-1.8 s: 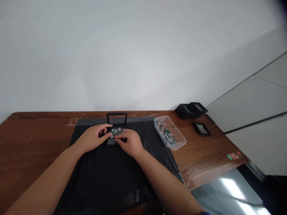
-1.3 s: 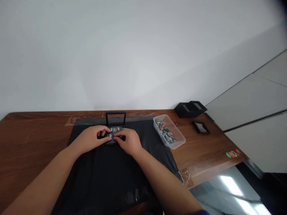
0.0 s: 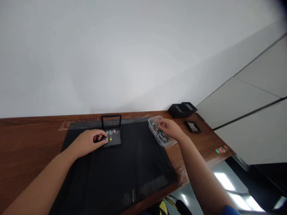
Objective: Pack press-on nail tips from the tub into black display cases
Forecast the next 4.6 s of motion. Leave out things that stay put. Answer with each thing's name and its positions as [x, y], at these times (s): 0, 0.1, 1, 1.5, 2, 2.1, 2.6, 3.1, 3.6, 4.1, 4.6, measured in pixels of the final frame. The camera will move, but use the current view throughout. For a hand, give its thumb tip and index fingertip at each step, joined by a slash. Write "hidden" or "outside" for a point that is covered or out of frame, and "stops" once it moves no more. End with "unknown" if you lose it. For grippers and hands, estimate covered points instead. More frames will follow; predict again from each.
pink patterned press-on nail tip: hidden hidden [159, 124] [163, 124] [123, 133] [117, 133] [115, 137] [117, 135] [116, 139] [116, 140] [117, 137]
right hand: [159, 126]/[157, 123] [157, 128]/[155, 123] [159, 124]/[160, 125] [163, 124]/[165, 126] [124, 131]/[123, 135] [119, 132]/[117, 137] [116, 139]/[116, 139] [119, 133]/[116, 137] [116, 141]/[116, 139] [117, 142]/[117, 140] [118, 137]/[117, 138]

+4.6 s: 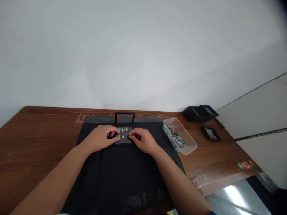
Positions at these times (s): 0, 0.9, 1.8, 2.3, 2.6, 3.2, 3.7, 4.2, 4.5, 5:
right hand: [130, 137]/[128, 137] [128, 139]/[126, 137] [129, 138]/[127, 136] [127, 138]/[126, 135] [124, 138]/[125, 134] [139, 132]/[138, 128] [175, 135]/[173, 132] [172, 135]/[171, 136] [170, 135]/[170, 136] [177, 132]/[180, 135]

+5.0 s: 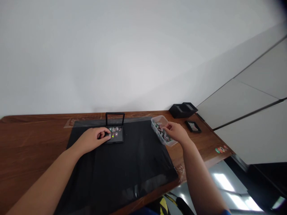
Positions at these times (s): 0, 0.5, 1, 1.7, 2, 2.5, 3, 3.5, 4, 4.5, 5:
silver-grey press-on nail tip: hidden hidden [160, 131] [150, 130] [129, 132] [118, 134] [121, 134] [117, 141] [118, 138] [120, 134] [120, 135]
right hand: [164, 127]/[166, 130] [161, 134]/[161, 133] [162, 130]/[166, 133] [149, 130]/[151, 129] [130, 133]/[129, 132] [116, 134]/[118, 133] [122, 134]/[121, 132] [115, 146]/[117, 139] [119, 140]/[117, 137] [121, 135]/[121, 133] [124, 134]/[120, 133]

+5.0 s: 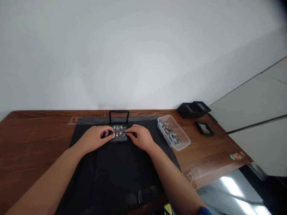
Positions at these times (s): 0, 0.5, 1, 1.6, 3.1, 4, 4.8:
right hand: [128, 134]/[124, 132] [123, 135]/[129, 136] [124, 137]/[126, 134] [124, 136]/[123, 131] [125, 137]/[125, 133] [124, 137]/[123, 131] [168, 131]/[167, 131]

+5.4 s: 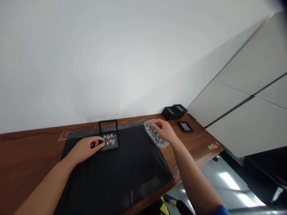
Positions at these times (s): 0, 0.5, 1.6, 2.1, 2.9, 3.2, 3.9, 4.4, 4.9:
pale glittery press-on nail tip: [152, 124] [116, 131] [129, 126] [165, 125] [122, 132] [116, 134] [112, 147] stops
right hand: [152, 124]/[151, 126] [118, 132]/[117, 131] [131, 126]/[130, 124] [166, 125]/[167, 122] [124, 133]/[122, 134] [117, 134]/[115, 135] [112, 149]/[114, 144] [111, 150]/[111, 147] [113, 150]/[113, 150]

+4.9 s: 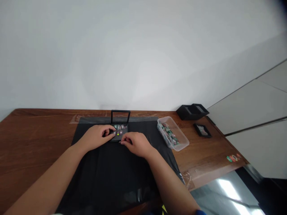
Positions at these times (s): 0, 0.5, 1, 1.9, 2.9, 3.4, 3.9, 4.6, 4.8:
pale glittery press-on nail tip: [121, 142] [124, 140] [123, 139] [128, 130] [125, 134] [125, 133] [124, 136] [125, 133] [125, 133]
right hand: [122, 143]/[122, 143] [125, 141]/[125, 142] [124, 139]/[123, 140] [130, 131]/[128, 132] [127, 136]/[124, 134] [126, 134]/[124, 133] [123, 137]/[124, 136] [125, 138]/[127, 130] [125, 136]/[126, 130]

